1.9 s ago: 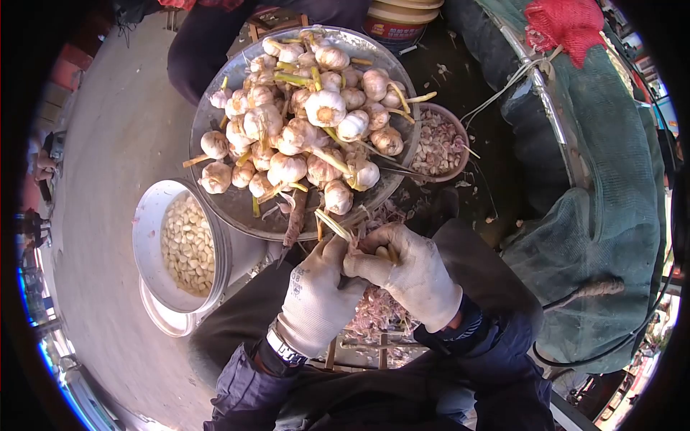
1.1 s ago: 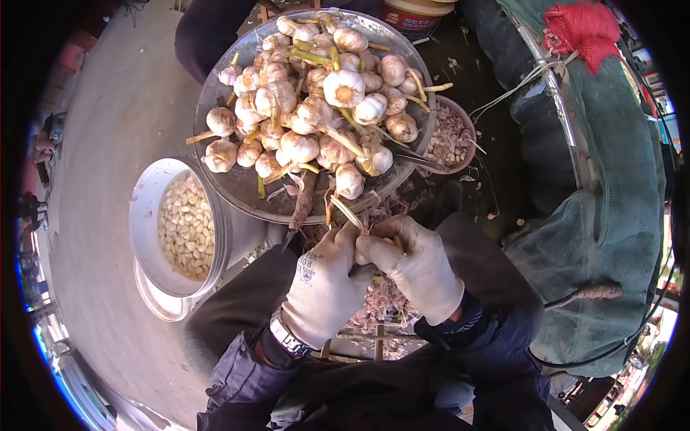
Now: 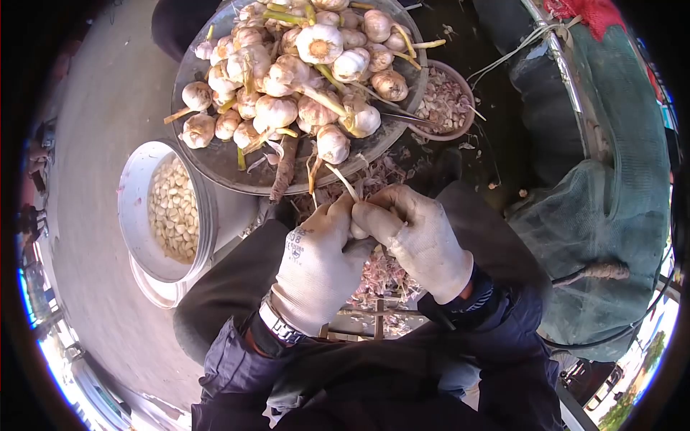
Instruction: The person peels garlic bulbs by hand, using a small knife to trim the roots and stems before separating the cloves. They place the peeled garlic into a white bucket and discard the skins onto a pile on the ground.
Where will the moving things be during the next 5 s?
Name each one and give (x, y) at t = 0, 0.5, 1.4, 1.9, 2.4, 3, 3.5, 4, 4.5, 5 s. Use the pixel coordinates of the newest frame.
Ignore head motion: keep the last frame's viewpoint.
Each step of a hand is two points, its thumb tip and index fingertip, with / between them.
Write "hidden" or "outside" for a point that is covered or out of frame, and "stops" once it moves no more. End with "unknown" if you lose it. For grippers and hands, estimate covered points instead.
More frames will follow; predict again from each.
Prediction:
partly peeled garlic bulb with stems: (359, 224) (367, 233) (362, 210) (333, 191) (329, 207) (344, 222) (347, 224) (344, 227) (328, 225) (286, 211)
handful of peeled garlic cloves: hidden hidden (416, 240) (397, 211) hidden hidden hidden hidden (384, 219) (375, 220)
left hand: (364, 240)/(361, 209) (376, 249)/(363, 230) (378, 231)/(374, 202) (339, 218)/(345, 179) (360, 219)/(359, 176) (355, 226)/(361, 202) (349, 227)/(364, 197) (358, 239)/(362, 225) (342, 234)/(352, 221) (307, 220)/(314, 206)
right hand: (359, 214)/(361, 219) (377, 222)/(374, 230) (395, 198)/(385, 206) (368, 225)/(355, 201) (379, 212)/(372, 197) (377, 221)/(371, 214) (376, 220)/(374, 216) (373, 233)/(371, 225) (355, 245)/(356, 217) (355, 238)/(355, 222)

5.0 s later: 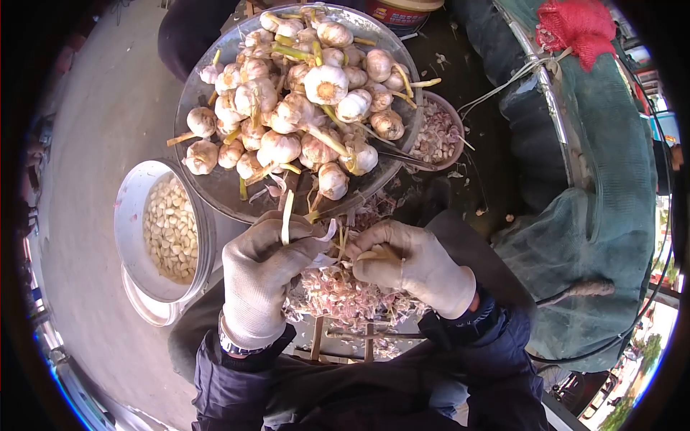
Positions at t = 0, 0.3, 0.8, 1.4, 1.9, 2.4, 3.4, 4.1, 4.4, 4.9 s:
partly peeled garlic bulb with stems: (293, 246) (363, 324) outside outside (188, 408) (141, 284) (361, 237) (402, 260) (399, 264) (389, 249)
handful of peeled garlic cloves: (373, 254) (408, 247) (265, 270) (172, 278) hidden hidden hidden hidden hidden hidden
left hand: (313, 255)/(319, 242) (377, 354)/(347, 340) outside outside outside/(210, 414) (102, 256)/(150, 242) (373, 269)/(359, 183) (401, 271)/(395, 225) (399, 275)/(401, 221) (399, 268)/(390, 211)
right hand: (355, 271)/(354, 256) (410, 212)/(390, 234) (282, 265)/(282, 279) (160, 238)/(165, 256) (161, 239)/(174, 243) (272, 426)/(270, 415) (387, 238)/(377, 222) (409, 237)/(397, 239) (411, 237)/(394, 245) (411, 217)/(392, 232)

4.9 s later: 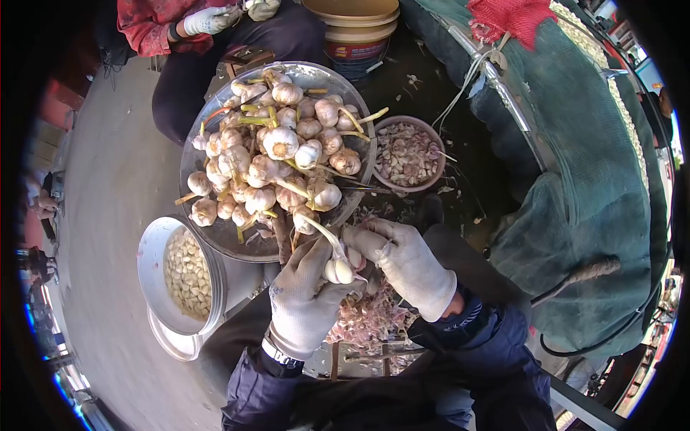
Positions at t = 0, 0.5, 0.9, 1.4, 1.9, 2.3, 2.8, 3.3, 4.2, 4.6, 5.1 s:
partly peeled garlic bulb with stems: (342, 267) (335, 264) (336, 264) (314, 255) (326, 272) (310, 279) (297, 278) (303, 268) (314, 274) (313, 277) (294, 273)
small garlic clove: hidden hidden (361, 241) (368, 228) (365, 231) (347, 244) (326, 259) (329, 259) (333, 258) (333, 263) (339, 264)
left hand: (356, 283)/(335, 237) (348, 278)/(329, 234) (352, 280)/(333, 241) (328, 274)/(311, 240) (343, 287)/(330, 246) (333, 276)/(334, 262) (323, 270)/(324, 256) (312, 274)/(313, 274) (332, 266)/(343, 267) (337, 274)/(345, 261) (316, 281)/(316, 264)
right hand: (355, 238)/(346, 253) (351, 258)/(346, 243) (370, 227)/(359, 242) (376, 213)/(373, 220) (372, 219)/(366, 217) (342, 267)/(337, 257) (334, 255)/(330, 252) (329, 290)/(334, 271) (342, 255)/(340, 250) (342, 257)/(347, 257) (344, 261)/(350, 264)

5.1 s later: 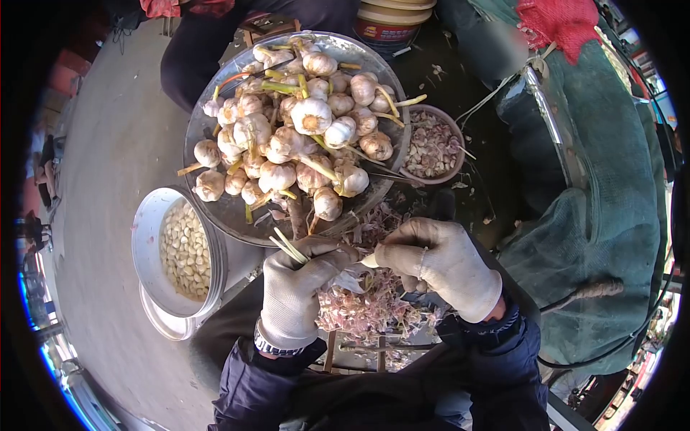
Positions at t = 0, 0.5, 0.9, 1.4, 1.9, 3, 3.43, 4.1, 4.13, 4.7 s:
partly peeled garlic bulb with stems: (315, 266) (326, 277) (323, 276) (318, 269) (314, 271) outside (126, 340) (240, 265) (254, 261) (361, 268)
small garlic clove: (370, 261) (371, 264) (361, 274) (364, 257) (367, 238) (200, 338) hidden hidden hidden hidden
left hand: (338, 276)/(341, 258) (359, 276)/(363, 266) (349, 279)/(355, 273) (340, 264)/(347, 261) (321, 265)/(330, 257) unknown
right hand: (378, 259)/(380, 261) (376, 258)/(376, 259) (364, 269)/(356, 258) (354, 269)/(349, 249) (371, 232)/(370, 252) (198, 346)/(201, 330) (233, 337)/(231, 326) (244, 259)/(249, 232) (254, 253)/(260, 229) (368, 283)/(370, 249)

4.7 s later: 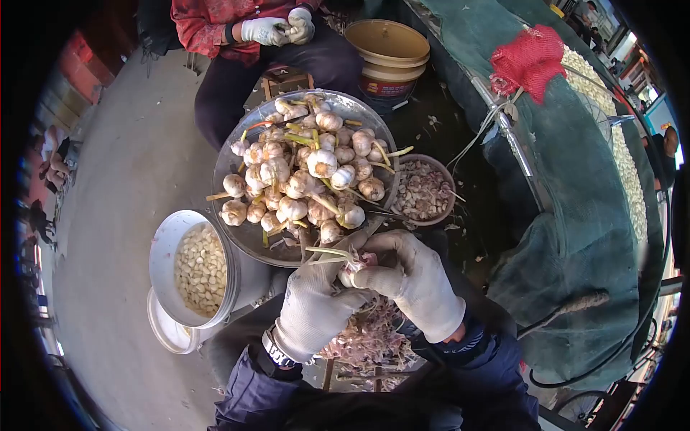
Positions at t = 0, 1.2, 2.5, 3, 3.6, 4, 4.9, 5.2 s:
partly peeled garlic bulb with stems: (354, 269) (371, 269) (366, 278) (360, 276) (345, 263) (359, 271) (358, 282) (363, 289)
left hand: (368, 289)/(360, 245) (384, 288)/(373, 269) (381, 290)/(373, 281) (376, 287)/(370, 259) (357, 272)/(358, 250) (379, 285)/(370, 269) (366, 277)/(368, 259) (359, 293)/(375, 272)
right hand: (357, 276)/(360, 257) (382, 254)/(373, 258) (370, 274)/(371, 265) (368, 266)/(364, 275) (398, 248)/(384, 257) (398, 238)/(383, 243) (383, 247)/(370, 250) (372, 258)/(362, 259)

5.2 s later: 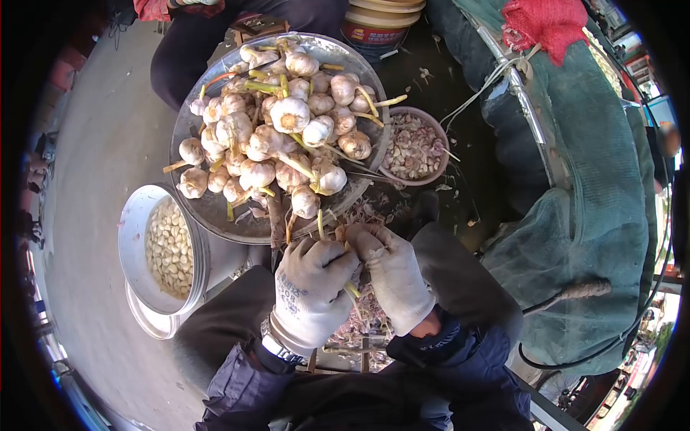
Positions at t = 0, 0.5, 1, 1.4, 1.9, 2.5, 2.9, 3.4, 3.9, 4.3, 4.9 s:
partly peeled garlic bulb with stems: (346, 275) (349, 277) (315, 273) (312, 263) (334, 256) (331, 264) (331, 261) (327, 255) (314, 247) (331, 255) (334, 264)
plump peeled garlic clove: hidden hidden (366, 245) hidden hidden hidden (369, 280) (366, 274) (376, 272) hidden hidden
left hand: (341, 280)/(360, 255) (346, 276)/(356, 254) (338, 273)/(339, 263) (318, 257)/(331, 258) (349, 279)/(346, 245) (346, 283)/(337, 260) (346, 276)/(340, 260) (338, 268)/(340, 253) (330, 257)/(327, 233) (341, 276)/(334, 237) (344, 280)/(340, 256)
right hand: (356, 235)/(344, 234) (361, 231)/(348, 229) (370, 223)/(353, 227) (370, 239)/(354, 250) (345, 245)/(346, 242) (333, 268)/(333, 255) (346, 243)/(341, 256) (350, 235)/(341, 247) (354, 226)/(336, 236) (342, 245)/(339, 243) (346, 246)/(337, 256)

